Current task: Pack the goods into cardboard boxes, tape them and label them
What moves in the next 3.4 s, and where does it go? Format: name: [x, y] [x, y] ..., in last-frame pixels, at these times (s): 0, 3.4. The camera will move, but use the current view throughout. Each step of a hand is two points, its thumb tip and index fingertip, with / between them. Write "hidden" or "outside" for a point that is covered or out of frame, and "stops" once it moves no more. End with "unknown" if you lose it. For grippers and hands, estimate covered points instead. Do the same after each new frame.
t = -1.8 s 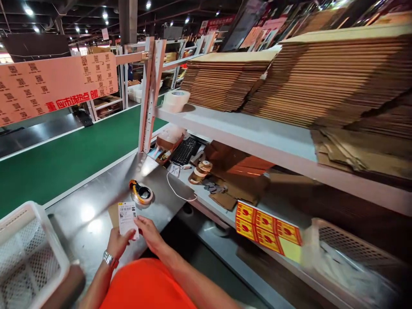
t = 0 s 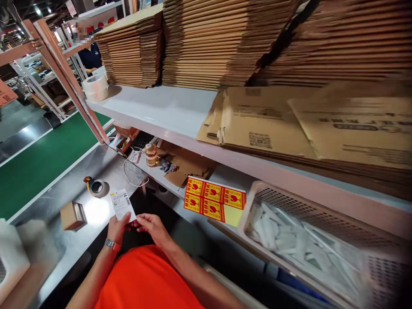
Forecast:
white shipping label: [123, 206] [79, 214]
right hand: [136, 217]/[133, 219] [84, 217]/[84, 220]

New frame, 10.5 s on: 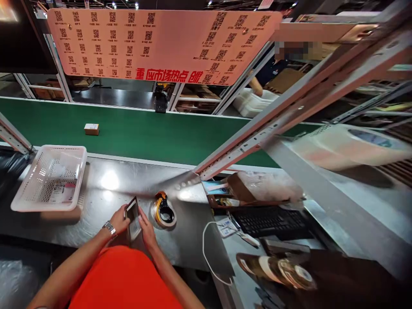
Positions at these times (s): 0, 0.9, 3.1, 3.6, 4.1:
small open brown cardboard box: [133, 218] [132, 225] [128, 222] [126, 224] [127, 228]
yellow tape dispenser with tape roll: [164, 211] [164, 211] [140, 219] [136, 220] [136, 225]
left hand: [129, 221]/[130, 204] [131, 232]/[128, 215] [122, 196]/[123, 202] [127, 203]/[122, 211] [122, 212]/[120, 214]
right hand: [140, 216]/[136, 209] [144, 218]/[145, 212] [147, 214]/[143, 211] [138, 221]/[136, 216] [140, 235]/[137, 223]

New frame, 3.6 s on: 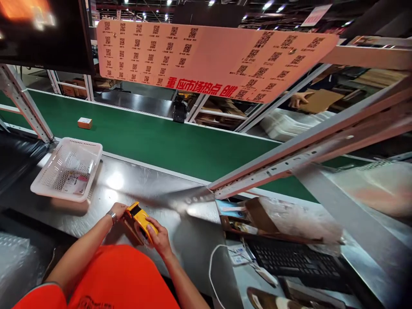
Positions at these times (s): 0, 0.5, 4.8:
yellow tape dispenser with tape roll: [142, 223] [142, 228] [179, 227]
left hand: [134, 205]/[128, 212] [127, 213]/[125, 214] [132, 201]/[125, 204]
right hand: [145, 224]/[143, 219] [145, 239]/[142, 227] [124, 206]/[128, 206]

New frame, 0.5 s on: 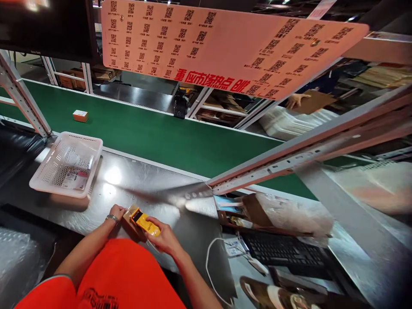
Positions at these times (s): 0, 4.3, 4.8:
small open brown cardboard box: [132, 225] hidden [134, 205]
yellow tape dispenser with tape roll: [144, 224] [181, 223] [181, 223]
clear bubble wrap pouch: hidden [132, 202] [154, 191]
flat pink and white product packet: [80, 179] [80, 179] [96, 173]
left hand: [129, 208]/[126, 210] [134, 197]/[127, 200] [96, 162]/[96, 162]
right hand: [147, 235]/[144, 222] [127, 203]/[131, 203] [161, 194]/[164, 206]

